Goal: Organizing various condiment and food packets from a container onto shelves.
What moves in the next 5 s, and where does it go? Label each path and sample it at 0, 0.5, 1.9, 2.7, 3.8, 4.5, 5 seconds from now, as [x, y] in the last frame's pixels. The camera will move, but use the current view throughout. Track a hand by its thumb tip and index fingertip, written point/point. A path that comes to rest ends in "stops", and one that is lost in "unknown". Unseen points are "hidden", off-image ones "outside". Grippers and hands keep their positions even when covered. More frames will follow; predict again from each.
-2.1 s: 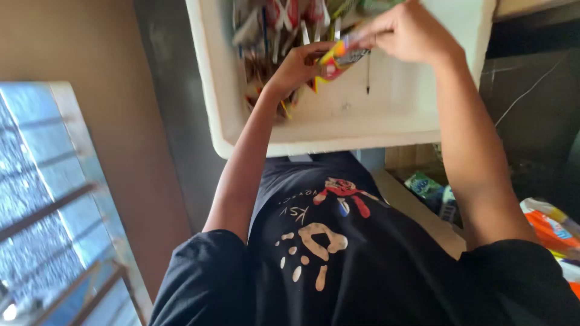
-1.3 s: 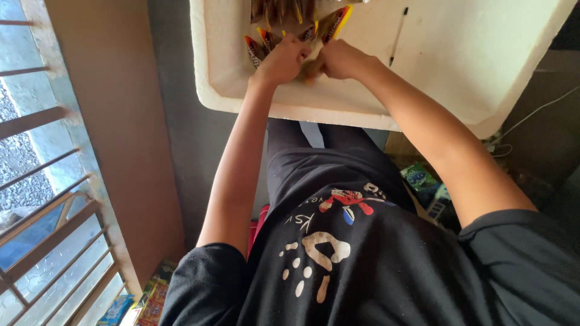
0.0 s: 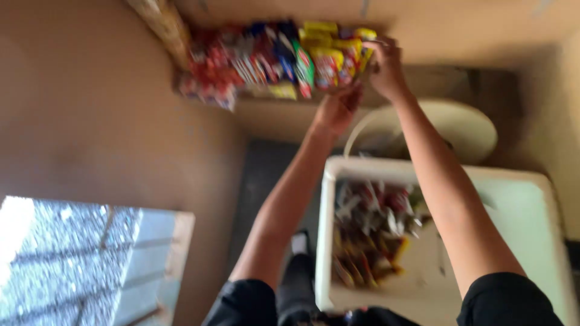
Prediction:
yellow and red sauce pouch: [361, 56] [376, 52] [422, 236] [404, 229] stops
green tomato sauce pouch: [304, 69] [304, 69] hidden hidden [364, 77] [485, 214] [471, 184]
left hand: [349, 86]/[352, 78] [360, 85]/[362, 77] [418, 246]/[407, 248] [383, 142]/[384, 128] [367, 110]/[361, 92] [466, 231]/[463, 211] [439, 191]/[439, 185]
right hand: [375, 63]/[366, 44] [398, 70]/[388, 42] [436, 234]/[422, 236] [407, 140]/[395, 128] [381, 76]/[381, 68] [493, 208]/[494, 208] [466, 181]/[460, 175]

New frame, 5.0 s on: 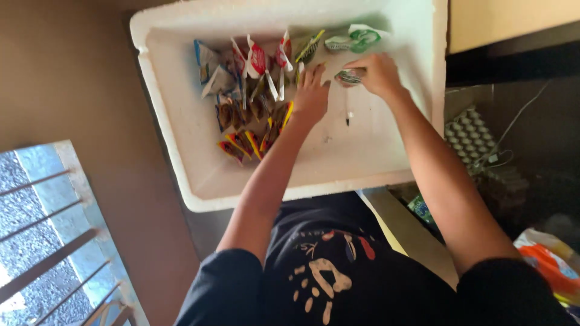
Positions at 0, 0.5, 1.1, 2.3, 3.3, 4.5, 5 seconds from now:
green tomato sauce pouch: [352, 77] [337, 49] [360, 39] stops
Papa banana ketchup pouch: hidden hidden hidden outside [310, 96] hidden hidden
left hand: [326, 89]/[327, 81] [321, 100]/[323, 80] [255, 2]/outside [165, 11]/outside [317, 127]/[317, 118] outside outside
right hand: [351, 71]/[343, 65] [341, 59]/[333, 48] outside outside [319, 93]/[312, 91] outside outside

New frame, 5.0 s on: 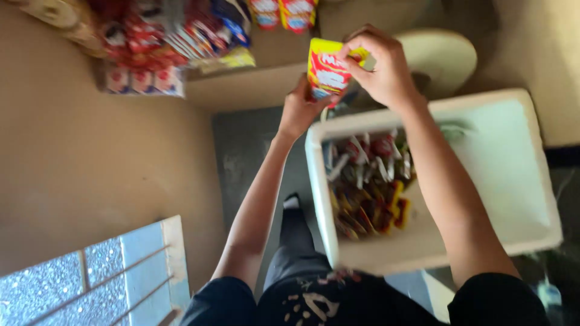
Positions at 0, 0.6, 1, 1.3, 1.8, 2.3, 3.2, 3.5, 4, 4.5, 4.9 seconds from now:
Papa banana ketchup pouch: [330, 69] [484, 161] [455, 153] [462, 145] hidden hidden hidden [456, 137] stops
Papa banana ketchup pouch: [298, 13] hidden hidden hidden hidden [310, 17] [458, 134] [500, 164] [449, 158] hidden hidden
Papa banana ketchup pouch: [266, 11] [266, 11] [266, 11] [266, 11] [266, 11] [266, 11] hidden hidden hidden hidden [253, 8]
left hand: [334, 96]/[315, 71] [441, 181]/[439, 166] [444, 186]/[439, 171] [443, 174]/[431, 156] [363, 93]/[359, 69] [295, 64]/[296, 53] [432, 142]/[422, 132] [448, 185]/[440, 170] [435, 196]/[432, 181] [364, 104]/[363, 89] [280, 67]/[276, 52]
right hand: [343, 58]/[346, 49] [483, 156]/[476, 150] [457, 157]/[450, 158] [471, 142]/[464, 138] [401, 82]/[392, 87] [327, 26]/[310, 10] [488, 126]/[492, 123] [498, 160]/[493, 158] [456, 161]/[446, 159] [380, 104]/[372, 99] [279, 17]/outside

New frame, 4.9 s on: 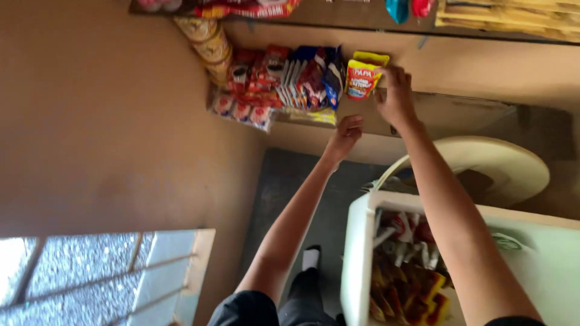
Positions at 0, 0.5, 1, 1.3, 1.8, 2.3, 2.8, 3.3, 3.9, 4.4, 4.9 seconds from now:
Papa banana ketchup pouch: [362, 80] [369, 82] [387, 104] [402, 110] [512, 216] [544, 304] [506, 277] hidden hidden hidden hidden
Papa banana ketchup pouch: [371, 60] [380, 77] [376, 95] [385, 83] hidden hidden hidden hidden [376, 87] [379, 110] [546, 275]
left hand: [359, 132]/[360, 118] [354, 135]/[356, 127] [367, 138]/[365, 127] [376, 138]/[370, 126] [489, 228]/[485, 210] [486, 294]/[477, 279] [485, 296]/[465, 278] [470, 208]/[471, 197] [361, 121]/[362, 113] [368, 142]/[362, 125] [494, 282]/[485, 263]
right hand: [377, 92]/[377, 68] [379, 79]/[385, 66] [400, 96]/[406, 92] [416, 108]/[425, 106] [536, 212]/[542, 208] [548, 298]/[542, 293] [506, 270]/[506, 267] [504, 220]/[504, 193] [380, 99]/[372, 99] [396, 122]/[388, 118] [536, 278]/[523, 260]

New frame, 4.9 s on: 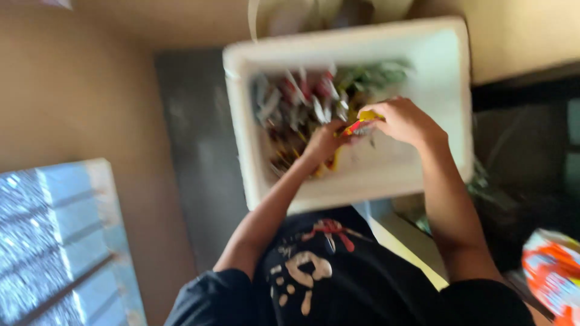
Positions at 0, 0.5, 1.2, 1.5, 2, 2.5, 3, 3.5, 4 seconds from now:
Papa banana ketchup pouch: [361, 124] [411, 129] [395, 134] [405, 107] [406, 99] [406, 99] [399, 126] [400, 126] [422, 86]
left hand: [354, 140]/[347, 126] [378, 159]/[365, 143] [376, 148]/[361, 126] [380, 144]/[365, 126] [399, 138]/[386, 126] [390, 147]/[383, 145] [381, 157]/[374, 144] [369, 156]/[359, 150] [377, 110]/[375, 94]
right hand: [372, 125]/[362, 113] [404, 127]/[389, 132] [375, 139]/[371, 138] [399, 114]/[388, 113] [392, 97]/[387, 85] [386, 124]/[386, 108] [394, 116]/[390, 115] [375, 133]/[372, 126] [399, 91]/[393, 85]

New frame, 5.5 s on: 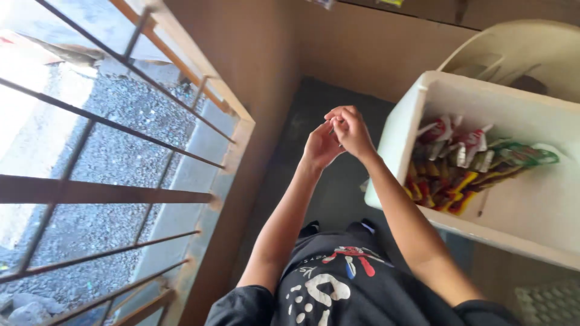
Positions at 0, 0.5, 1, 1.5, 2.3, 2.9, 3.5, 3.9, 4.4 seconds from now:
blue instant noodle packet: hidden hidden outside outside [384, 68] [559, 159] [527, 196] [568, 195] [568, 195]
left hand: [329, 121]/[338, 116] [290, 62]/[304, 52] outside outside/[380, 3] [359, 73]/[370, 73] [510, 154]/[509, 156] [515, 222]/[501, 203] [507, 208]/[498, 201] [490, 96]/[493, 87]
right hand: [335, 120]/[330, 117] [328, 66]/[312, 63] outside [425, 0]/outside [409, 88]/[405, 85] [566, 165]/[565, 168] [531, 199]/[530, 189] [547, 190]/[544, 190] [516, 100]/[510, 92]

